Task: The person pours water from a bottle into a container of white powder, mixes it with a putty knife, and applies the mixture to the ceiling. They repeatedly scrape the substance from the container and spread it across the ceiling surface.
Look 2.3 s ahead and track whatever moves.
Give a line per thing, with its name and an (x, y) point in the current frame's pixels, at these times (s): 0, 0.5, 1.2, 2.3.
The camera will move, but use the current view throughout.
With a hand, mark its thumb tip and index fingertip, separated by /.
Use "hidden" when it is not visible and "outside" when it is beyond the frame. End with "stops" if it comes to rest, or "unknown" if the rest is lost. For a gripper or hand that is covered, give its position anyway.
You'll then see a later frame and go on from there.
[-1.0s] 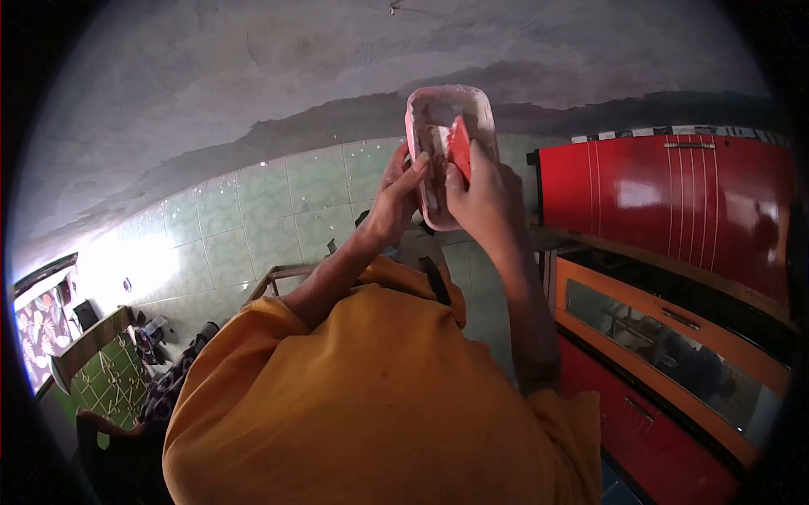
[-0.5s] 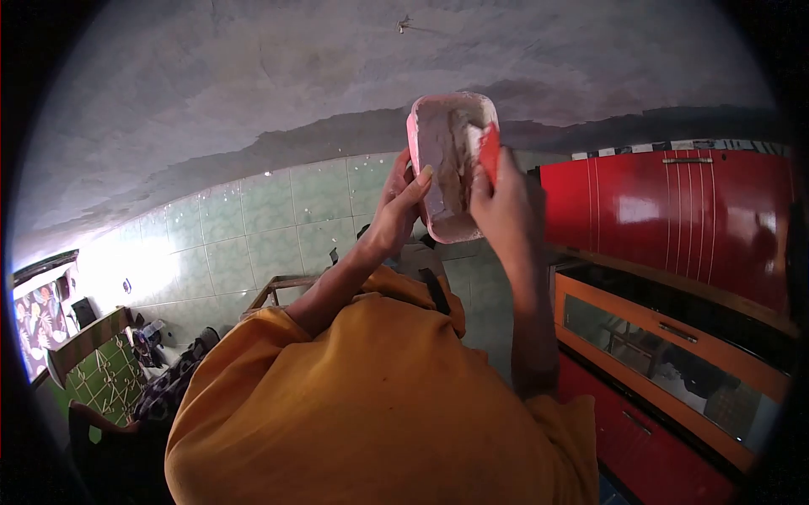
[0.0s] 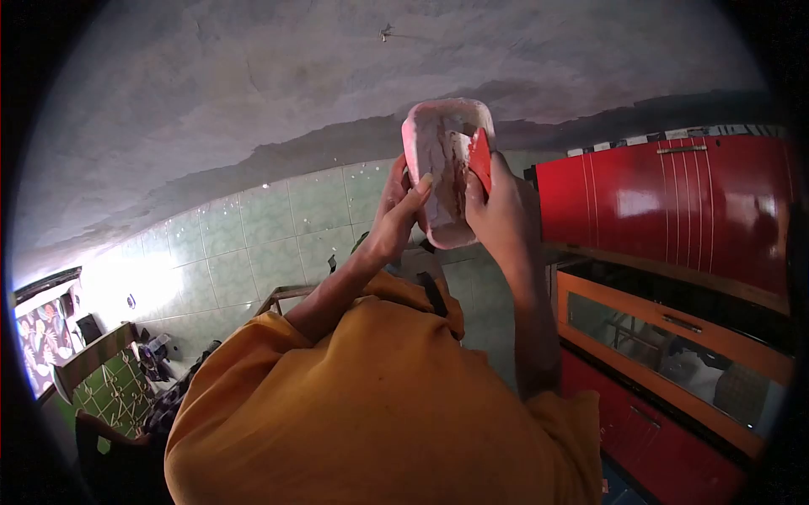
red putty knife: (475, 155) (496, 146) (476, 148) (469, 148)
right hand: (471, 175)/(485, 164) (489, 163)/(503, 159) (469, 165)/(483, 158) (464, 168)/(476, 161)

